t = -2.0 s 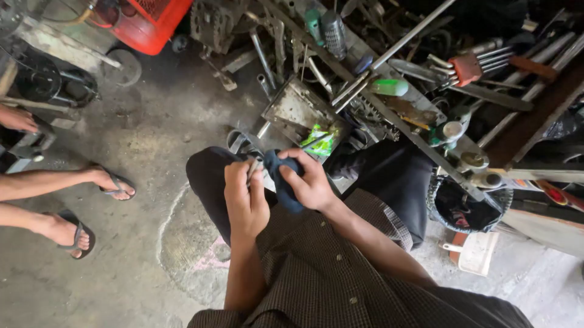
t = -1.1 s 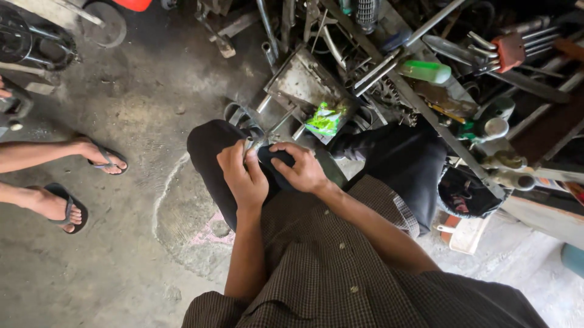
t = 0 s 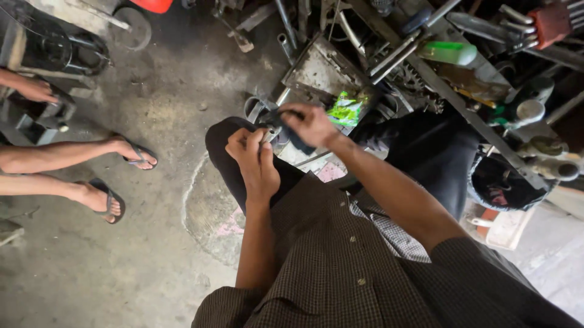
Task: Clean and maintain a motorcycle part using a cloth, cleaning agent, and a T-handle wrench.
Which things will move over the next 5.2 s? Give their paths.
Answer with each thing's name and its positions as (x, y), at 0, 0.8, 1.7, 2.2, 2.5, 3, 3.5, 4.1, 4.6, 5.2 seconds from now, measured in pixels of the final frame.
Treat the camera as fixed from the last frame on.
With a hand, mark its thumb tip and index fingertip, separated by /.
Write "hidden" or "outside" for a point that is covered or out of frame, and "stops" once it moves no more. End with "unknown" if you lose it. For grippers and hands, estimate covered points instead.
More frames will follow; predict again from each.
dark blue cloth: (292, 131) (305, 125) (297, 127) (316, 150) (317, 129) (314, 136) (299, 127) (299, 132) (315, 121) (306, 120)
long steel T-handle wrench: (272, 133) (287, 130) (285, 133) (304, 142) (317, 123) (308, 126) (287, 117) (300, 133) (310, 117) (292, 115)
left hand: (267, 145)/(264, 132) (287, 138)/(290, 138) (287, 136)/(272, 106) (303, 145)/(307, 115) (307, 148)/(317, 121) (316, 143)/(323, 109) (303, 125)/(302, 108) (291, 124)/(291, 118) (274, 109)/(267, 97) (291, 110)/(283, 100)
right hand: (284, 117)/(278, 108) (303, 109)/(300, 101) (297, 118)/(291, 111) (310, 122)/(302, 116) (316, 107)/(316, 103) (309, 117)/(307, 107) (303, 111)/(292, 105) (311, 121)/(306, 117) (320, 102)/(317, 96) (310, 127)/(301, 119)

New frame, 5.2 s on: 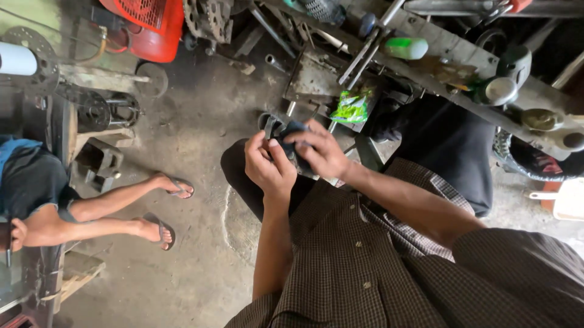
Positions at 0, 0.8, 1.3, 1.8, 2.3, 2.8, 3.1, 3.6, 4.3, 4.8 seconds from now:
dark blue cloth: (294, 143) (290, 143) (306, 142) (299, 144) (287, 138) (292, 142) (301, 136) (299, 153) (307, 146) (317, 125)
long steel T-handle wrench: (275, 146) (289, 152) (295, 156) (277, 148) (288, 149) (296, 148) (299, 146) (290, 134) (297, 139) (309, 130)
left hand: (272, 141)/(263, 134) (274, 140)/(257, 135) (301, 155)/(290, 145) (286, 138)/(257, 129) (268, 135)/(262, 130) (290, 134)/(269, 142) (290, 134)/(277, 146) (297, 134)/(289, 127) (305, 132)/(297, 126) (314, 143)/(306, 135)
right hand: (300, 149)/(289, 144) (294, 137)/(286, 135) (307, 127)/(301, 128) (296, 159)/(290, 142) (294, 133)/(287, 133) (297, 140)/(293, 142) (301, 122)/(299, 125) (292, 133)/(284, 133) (311, 134)/(302, 123) (322, 105)/(323, 105)

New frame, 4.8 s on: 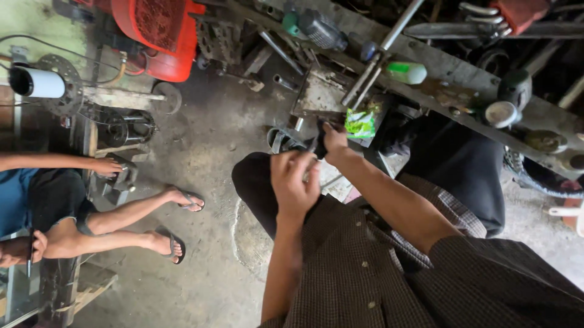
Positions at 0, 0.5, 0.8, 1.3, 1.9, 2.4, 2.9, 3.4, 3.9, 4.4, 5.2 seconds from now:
dark blue cloth: (320, 139) (314, 157) (321, 146) (314, 161) (323, 151) (316, 167) (329, 153) (329, 173) (329, 169) (323, 162) (339, 167)
long steel T-handle wrench: (311, 149) (304, 170) (304, 164) (303, 177) (312, 177) (302, 182) (329, 183) (326, 194) (322, 191) (314, 188) (306, 170)
left hand: (316, 161)/(308, 153) (336, 180)/(318, 176) (321, 177)/(302, 165) (307, 167)/(277, 139) (330, 200)/(315, 172) (319, 186)/(287, 178) (338, 219)/(335, 210) (335, 216)/(322, 186) (329, 224)/(310, 179) (331, 222)/(333, 202) (293, 187)/(292, 178)
right hand: (325, 121)/(326, 120) (312, 136)/(298, 150) (322, 126)/(316, 131) (308, 155)/(302, 159) (316, 134)/(314, 138) (310, 153)/(303, 161) (325, 136)/(326, 144) (321, 158)/(318, 165) (323, 157)/(320, 164) (315, 148)/(315, 153) (339, 153)/(340, 151)

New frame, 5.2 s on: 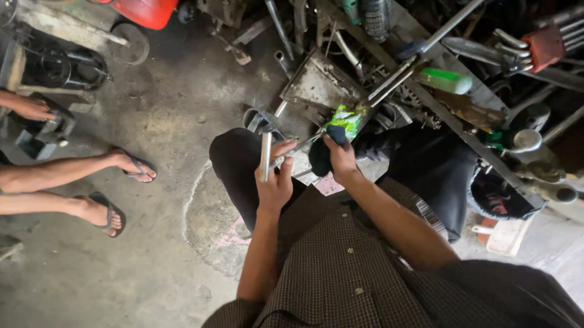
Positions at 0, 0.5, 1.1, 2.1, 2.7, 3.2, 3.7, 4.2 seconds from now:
dark blue cloth: (325, 151) (356, 155) (361, 166) (393, 163) (356, 142) (354, 152) (363, 167) (338, 156)
long steel T-handle wrench: (308, 141) (313, 149) (312, 165) (324, 161) (329, 170) (334, 166) (320, 169) (308, 160)
left hand: (290, 156)/(292, 146) (326, 153)/(329, 140) (345, 184)/(339, 163) (334, 158)/(333, 160) (346, 164)/(341, 156) (342, 162)/(341, 162) (326, 165)/(332, 152) (321, 162)/(316, 142)
right hand: (328, 137)/(328, 135) (367, 145)/(367, 118) (366, 145)/(358, 153) (419, 150)/(417, 142) (348, 135)/(358, 126) (340, 144)/(349, 136) (377, 153)/(365, 148) (332, 159)/(333, 140)

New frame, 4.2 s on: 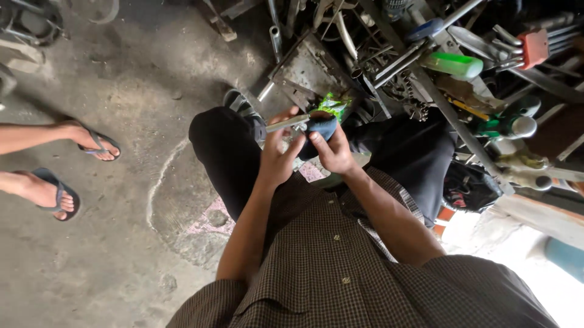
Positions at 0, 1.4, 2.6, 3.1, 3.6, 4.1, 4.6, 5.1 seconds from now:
dark blue cloth: (318, 133) (301, 147) (270, 155) (285, 163) (294, 172) (292, 165) (298, 158) (294, 166)
long steel T-handle wrench: (289, 133) (292, 139) (269, 126) (227, 113) (171, 88) (182, 95) (180, 105) (167, 102)
left hand: (302, 136)/(298, 114) (285, 141)/(284, 132) (246, 116)/(247, 110) (230, 106)/(227, 82) (170, 69)/(185, 70) (175, 104)/(184, 77) (145, 105)/(146, 75) (178, 120)/(176, 88)
right hand: (312, 135)/(313, 116) (299, 149)/(296, 123) (271, 157)/(257, 139) (282, 163)/(267, 150) (293, 175)/(279, 161) (284, 168)/(277, 147) (285, 167)/(290, 150) (312, 132)/(292, 133)

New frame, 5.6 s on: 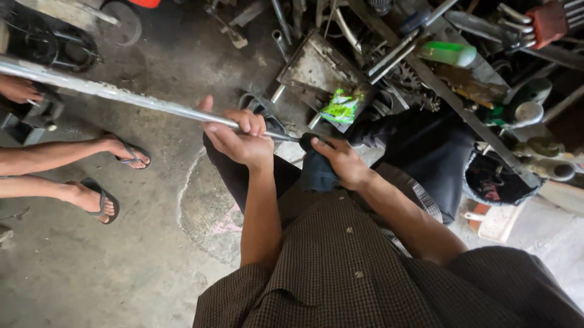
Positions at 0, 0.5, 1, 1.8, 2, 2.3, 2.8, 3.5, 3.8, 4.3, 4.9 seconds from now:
dark blue cloth: (318, 165) (313, 157) (305, 165) (322, 168) (322, 162) (317, 167) (316, 161) (266, 75) (280, 49) (295, 56) outside
long steel T-handle wrench: (182, 110) (173, 125) (179, 116) (218, 105) (242, 98) (254, 90) (253, 81) (267, 97) (270, 88) (260, 88) (327, 61)
left hand: (206, 129)/(206, 99) (178, 136)/(176, 106) (190, 137)/(188, 106) (203, 114)/(209, 84) (224, 100)/(238, 75) (245, 102)/(255, 78) (283, 136)/(276, 117) (286, 144)/(295, 141) (295, 144)/(304, 142) (271, 115)/(280, 106) (303, 108)/(303, 104)
right hand: (316, 139)/(305, 145) (332, 131)/(319, 121) (301, 140)/(298, 142) (335, 151)/(321, 144) (330, 139)/(312, 142) (306, 180)/(299, 157) (304, 170)/(298, 146) (252, 70)/(281, 16) (259, 20)/outside (286, 22)/outside (389, 8)/outside

